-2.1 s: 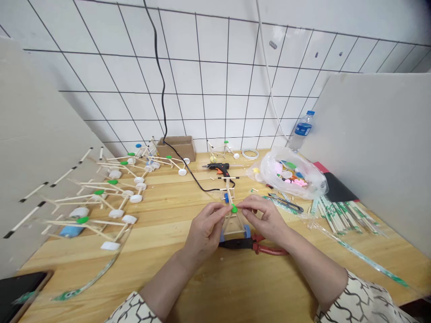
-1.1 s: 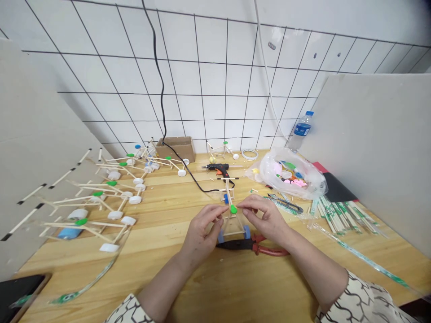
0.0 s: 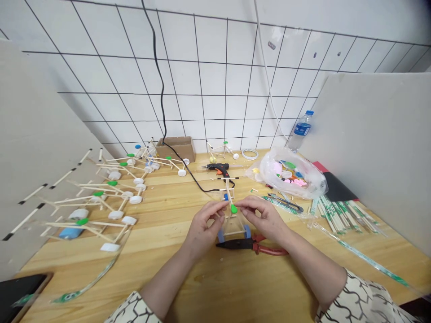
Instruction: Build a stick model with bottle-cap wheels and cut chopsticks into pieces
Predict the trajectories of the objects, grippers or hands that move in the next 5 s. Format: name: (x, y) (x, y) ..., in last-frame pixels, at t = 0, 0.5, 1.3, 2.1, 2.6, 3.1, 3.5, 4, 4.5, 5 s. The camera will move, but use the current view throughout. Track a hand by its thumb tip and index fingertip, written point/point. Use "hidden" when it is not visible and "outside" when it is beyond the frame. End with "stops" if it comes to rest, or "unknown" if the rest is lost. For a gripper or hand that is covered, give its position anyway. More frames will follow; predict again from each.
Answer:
left hand: (224, 216)/(232, 204) (227, 215)/(233, 205) (228, 215)/(230, 209) (231, 213)/(234, 211) (231, 212)/(235, 210) (231, 212)/(235, 211) (229, 211)/(234, 211) (229, 210)/(234, 211) (225, 210)/(228, 212) (225, 227)/(226, 231)
right hand: (242, 209)/(233, 209) (242, 210)/(233, 209) (239, 213)/(235, 209) (236, 213)/(233, 210) (237, 212)/(233, 211) (236, 212)/(234, 211) (238, 212)/(233, 211) (236, 211)/(232, 210) (241, 207)/(237, 208) (238, 223)/(239, 225)

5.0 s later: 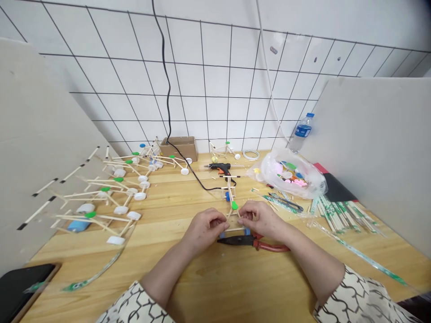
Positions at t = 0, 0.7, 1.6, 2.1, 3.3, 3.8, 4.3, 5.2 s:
stick tricycle model with blue bottle-cap wheels and green seat: (232, 210) (229, 210) (219, 209) (219, 209) (215, 207) (212, 205) (193, 191) (165, 170)
left hand: (227, 223)/(227, 227) (228, 222)/(226, 227) (222, 221)/(216, 224) stops
right hand: (239, 220)/(240, 222) (236, 218)/(234, 222) (238, 213)/(235, 217) (239, 213)/(237, 218) (238, 216)/(234, 219) (237, 219)/(231, 213) (237, 219)/(233, 217) (237, 221)/(234, 224)

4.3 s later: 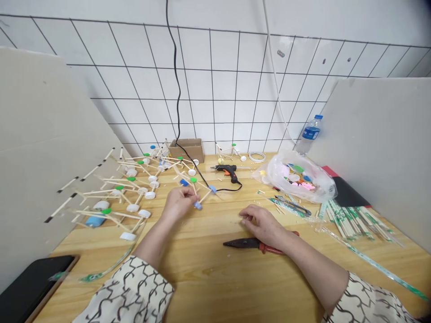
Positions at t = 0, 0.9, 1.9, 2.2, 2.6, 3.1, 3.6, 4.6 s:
stick tricycle model with blue bottle-cap wheels and green seat: (200, 190) (175, 170) (170, 159) (188, 173) (234, 211) (230, 211) (191, 186) (174, 171)
right hand: (243, 221)/(239, 219) (243, 223)/(240, 225) (244, 220)/(241, 225) (246, 210)/(241, 200) (249, 214)/(242, 191) (245, 214)/(241, 209) (272, 187)/(273, 186) (280, 181)/(279, 180)

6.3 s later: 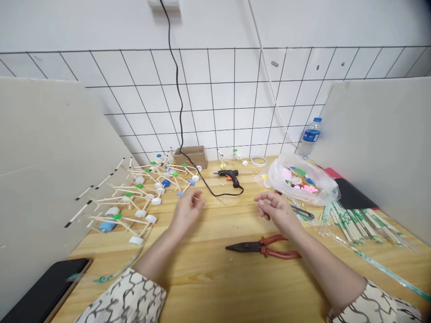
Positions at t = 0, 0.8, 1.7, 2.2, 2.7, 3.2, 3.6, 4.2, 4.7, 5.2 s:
right hand: (257, 201)/(256, 201) (235, 233)/(225, 236) (248, 222)/(244, 224) (239, 226)/(238, 231) (262, 209)/(258, 211) (264, 208)/(261, 209) (264, 206)/(261, 207) (256, 210)/(253, 211) (252, 219)/(249, 218) (243, 228)/(232, 226)

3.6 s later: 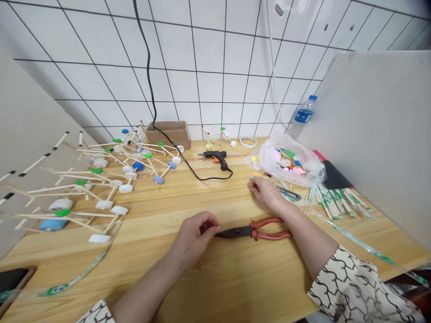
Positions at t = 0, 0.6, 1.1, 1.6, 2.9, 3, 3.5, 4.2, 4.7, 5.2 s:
left hand: (219, 227)/(217, 231) (217, 228)/(219, 230) (214, 227)/(218, 230) (207, 221)/(214, 223) unknown
right hand: (254, 189)/(250, 191) (246, 194)/(243, 194) (242, 203)/(238, 203) (233, 214)/(221, 212) (233, 215)/(232, 220) (233, 214)/(232, 220) (236, 213)/(235, 218) (256, 194)/(255, 195) (265, 189)/(267, 193) (321, 202)/(326, 209)

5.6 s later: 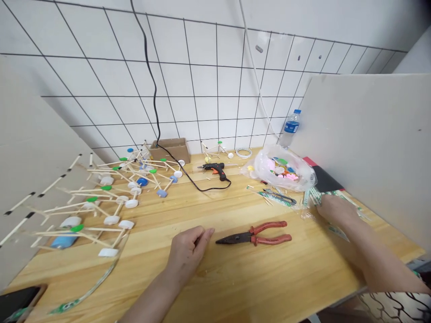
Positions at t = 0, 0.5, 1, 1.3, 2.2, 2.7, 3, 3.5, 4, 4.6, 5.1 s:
pair of chopsticks in green-printed wrapper: hidden (316, 200) (302, 164) (212, 201) (203, 225) (201, 224) (202, 225) (202, 226) (202, 224) stops
left hand: (210, 231)/(197, 249) (209, 229)/(205, 244) (211, 231)/(199, 248) (205, 224)/(197, 241) (191, 213)/(193, 215) (191, 212)/(193, 213) (192, 215)/(195, 216) (196, 216)/(197, 219) (197, 218)/(198, 218) stops
right hand: (325, 210)/(323, 212) (322, 202)/(322, 202) (304, 188)/(300, 179) (236, 217)/(231, 216) (230, 246)/(227, 246) (233, 244)/(229, 248) (233, 245)/(230, 252) (233, 249)/(231, 254) (232, 244)/(229, 246) stops

